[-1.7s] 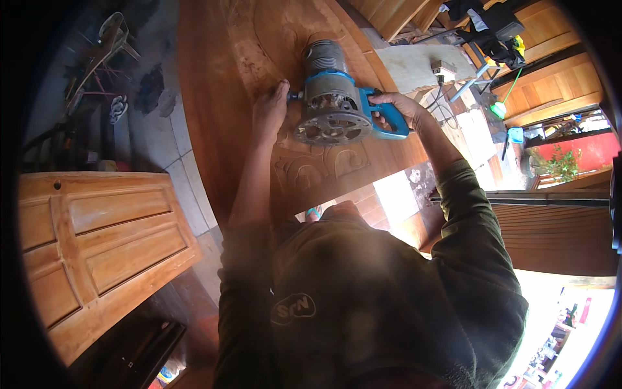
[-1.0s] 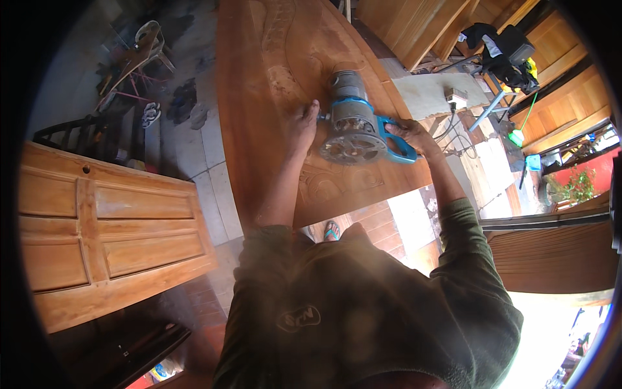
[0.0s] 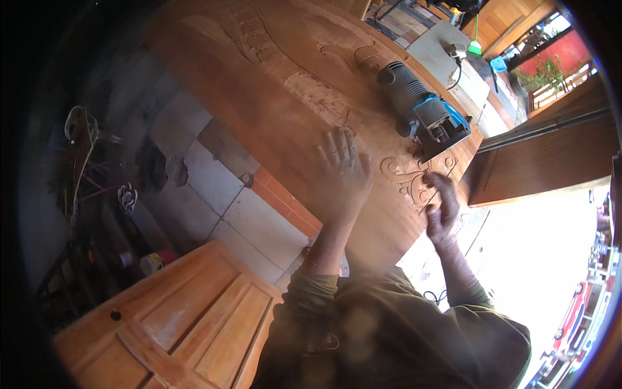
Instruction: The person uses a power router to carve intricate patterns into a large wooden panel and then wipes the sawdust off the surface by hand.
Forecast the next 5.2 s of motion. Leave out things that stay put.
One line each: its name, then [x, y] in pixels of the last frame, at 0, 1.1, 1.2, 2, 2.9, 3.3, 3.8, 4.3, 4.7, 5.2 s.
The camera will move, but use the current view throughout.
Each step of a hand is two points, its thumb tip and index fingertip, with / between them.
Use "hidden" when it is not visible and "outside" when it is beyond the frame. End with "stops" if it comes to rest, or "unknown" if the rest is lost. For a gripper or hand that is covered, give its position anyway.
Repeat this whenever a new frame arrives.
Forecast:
left hand: [370, 157]/[349, 133] [299, 107]/[311, 89] [297, 108]/[311, 91] [293, 109]/[313, 97] [291, 106]/[312, 101] [276, 104]/[296, 99] [249, 121]/[267, 125] stops
right hand: [434, 206]/[432, 173] [373, 206]/[401, 192] [370, 204]/[399, 191] [307, 192]/[335, 206] [93, 38]/[130, 1] [96, 39]/outside [126, 89]/[173, 96] [126, 145]/[153, 155] stops

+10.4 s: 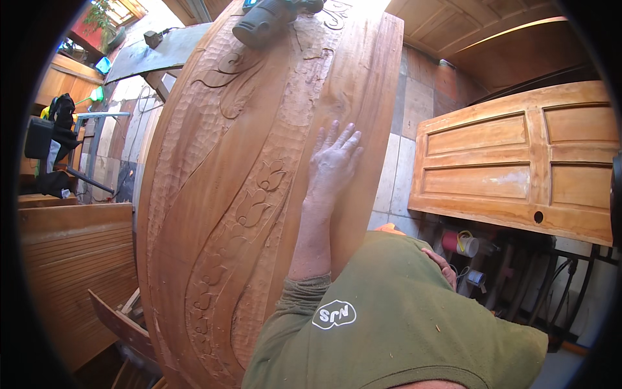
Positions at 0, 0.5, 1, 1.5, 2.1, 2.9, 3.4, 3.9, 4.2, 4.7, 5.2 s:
left hand: [361, 149]/[357, 132] [361, 150]/[358, 132] [317, 138]/[306, 125] [316, 140]/[297, 123] [297, 148]/[281, 130] [275, 181]/[255, 206] [339, 133]/[323, 153] unknown
right hand: [447, 269]/[428, 253] [447, 270]/[428, 253] [451, 266]/[428, 254] [463, 238]/[440, 230] [452, 78]/[433, 70] [372, 46]/[357, 28] [408, 60]/[378, 42] [533, 38]/[570, 96] [547, 89]/[565, 154] [379, 119]/[348, 101] [331, 126]/[305, 103]

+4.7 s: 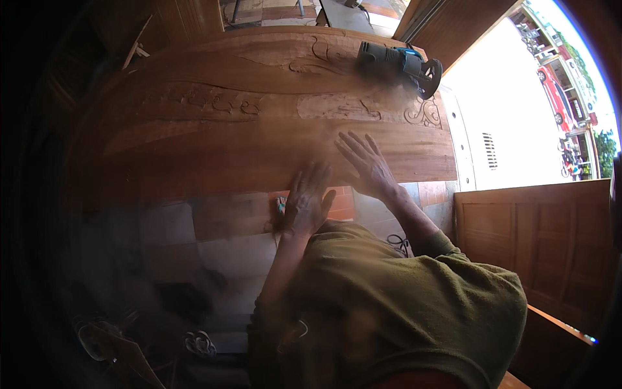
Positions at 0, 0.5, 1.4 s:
left hand: [334, 192]/[329, 167] [242, 174]/[235, 153] [246, 170]/[257, 144]
right hand: [337, 176]/[338, 141] [315, 142]/[326, 117] [256, 256]/[281, 249]

